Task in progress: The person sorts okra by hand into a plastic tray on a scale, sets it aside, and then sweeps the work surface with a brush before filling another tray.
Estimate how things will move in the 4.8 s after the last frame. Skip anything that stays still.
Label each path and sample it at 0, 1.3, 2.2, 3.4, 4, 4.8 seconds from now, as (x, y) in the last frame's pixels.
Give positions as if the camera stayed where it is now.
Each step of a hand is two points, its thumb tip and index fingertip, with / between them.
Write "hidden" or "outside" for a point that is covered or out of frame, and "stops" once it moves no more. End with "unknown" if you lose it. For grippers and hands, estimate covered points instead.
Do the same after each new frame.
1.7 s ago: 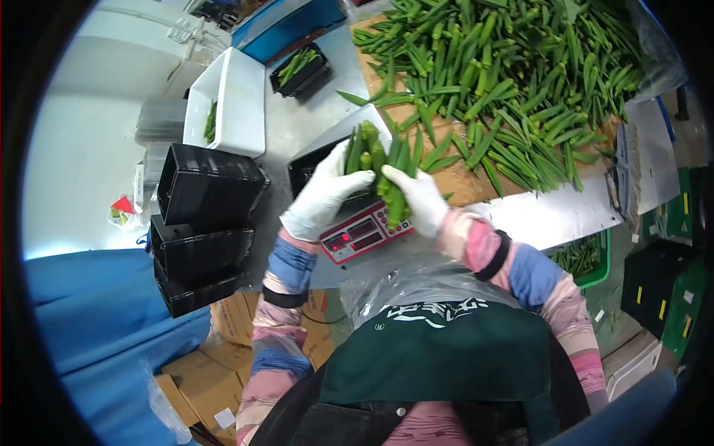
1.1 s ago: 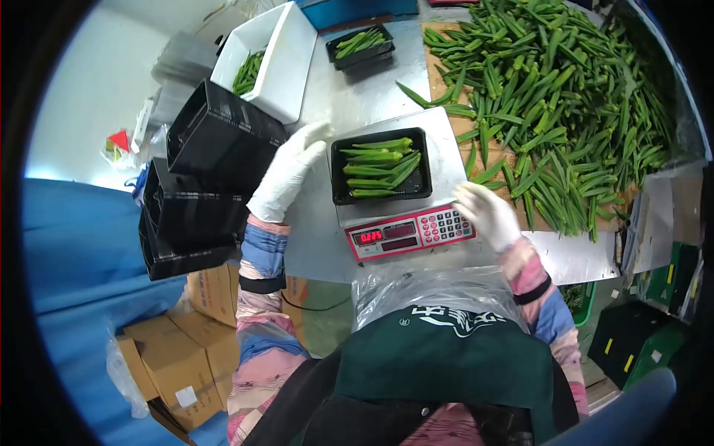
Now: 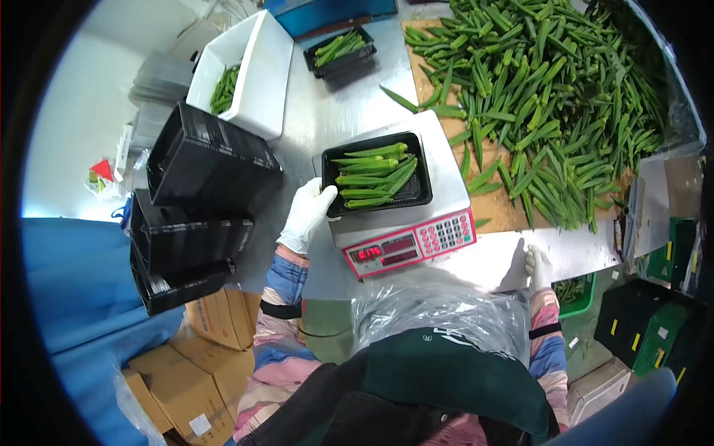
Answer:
black plastic tray: (377, 174) (342, 95) stops
bunch of green okra: (374, 175) (340, 91) stops
left hand: (335, 187)/(338, 186) (172, 154)/(174, 151) (431, 203)/(429, 178) (516, 251)/(533, 231) (507, 208)/(509, 200) (515, 229)/(536, 224)
right hand: (533, 246)/(528, 246) (530, 248)/(523, 250) (557, 179)/(559, 175) (549, 230)/(554, 214) (606, 253)/(611, 249) (551, 224)/(560, 209)

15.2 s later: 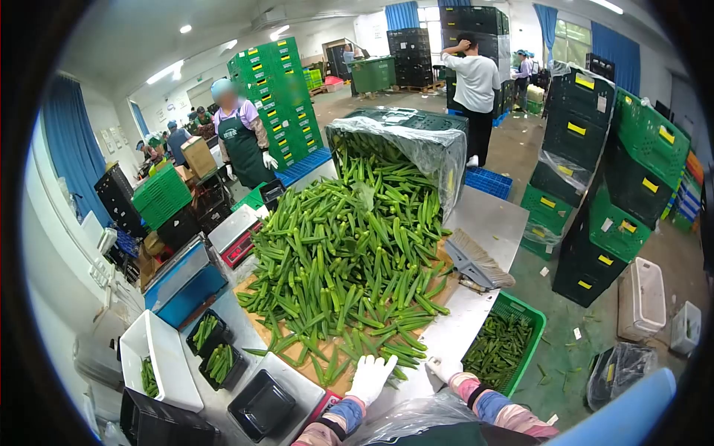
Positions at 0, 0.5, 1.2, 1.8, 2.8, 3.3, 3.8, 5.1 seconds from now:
left hand: (382, 372)/(394, 357) (381, 372)/(394, 356) (381, 373)/(394, 357) (380, 372)/(394, 356) (379, 372)/(388, 355) (380, 372)/(388, 356) (379, 372)/(387, 356) (370, 337)/(359, 333)
right hand: (428, 364)/(431, 364) (425, 362)/(431, 364) (425, 361)/(431, 364) (426, 360)/(431, 363) (427, 360)/(434, 365) (429, 359)/(436, 365) (429, 359)/(436, 365) (406, 353)/(405, 345)

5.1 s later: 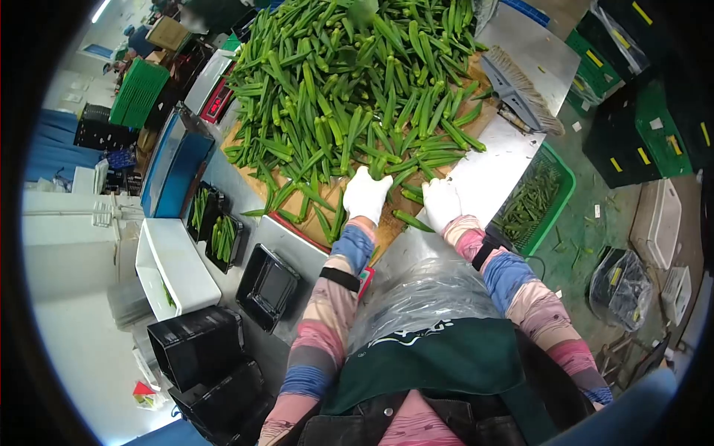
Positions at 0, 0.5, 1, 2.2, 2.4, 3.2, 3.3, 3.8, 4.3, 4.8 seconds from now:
black plastic tray: (268, 287) (268, 287) (268, 287) (268, 287) (268, 287) (275, 278) (279, 273) (299, 270) (290, 281) (292, 278)
bunch of green okra: (375, 169) (375, 176) (379, 202) (364, 239) (269, 268) (280, 273) (283, 269) (303, 266) (291, 279) (291, 280)
small handful of okra: (417, 192) (430, 182) (441, 205) hidden hidden hidden hidden hidden hidden hidden
left hand: (383, 179)/(369, 174) (384, 185)/(370, 176) (392, 200)/(390, 195) (359, 277)/(351, 252) (260, 294)/(253, 264) (250, 313)/(235, 307) (262, 315)/(243, 306) (261, 284)/(260, 287) (220, 324)/(225, 326) (242, 344)/(244, 342)
right hand: (429, 200)/(428, 188) (440, 197)/(442, 179) (437, 206)/(431, 201) (359, 291)/(354, 255) (263, 321)/(259, 281) (444, 230)/(447, 216) (434, 226)/(433, 212) (404, 226)/(396, 212) (315, 283)/(296, 268) (413, 254)/(412, 249)

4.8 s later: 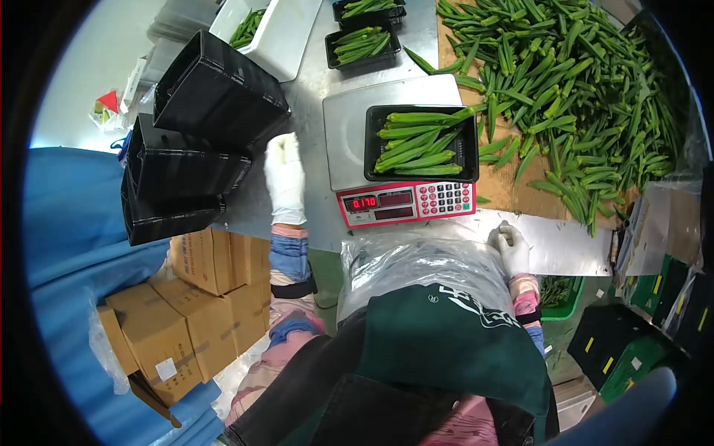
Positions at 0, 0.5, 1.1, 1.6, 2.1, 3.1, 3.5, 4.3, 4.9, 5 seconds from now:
black plastic tray: (422, 143) (425, 144) (445, 158) (443, 157) (448, 157) (373, 42) (357, 41) stops
black plastic tray: hidden hidden hidden hidden hidden hidden hidden hidden (388, 141) (408, 143)
bunch of green okra: (418, 143) (423, 145) (459, 166) (428, 151) (449, 156) (375, 44) (354, 39) stops
green okra pod: hidden hidden (556, 157) (543, 179) (465, 169) hidden hidden hidden hidden hidden
left hand: (292, 140)/(293, 139) (386, 160)/(379, 136) (455, 144)/(455, 128) (497, 148)/(506, 130) (431, 156)/(438, 137) (339, 57)/(341, 62) (312, 41)/(295, 25) (178, 72)/(181, 72) (392, 162)/(395, 147) (419, 153)/(420, 129)
right hand: (499, 236)/(501, 231) (517, 218)/(517, 221) (546, 183)/(551, 174) (553, 180)/(536, 168) (486, 182)/(490, 156) (510, 218)/(507, 219) (509, 218)/(507, 218) (511, 218)/(510, 219) (534, 219)/(529, 215) (565, 208)/(561, 203)

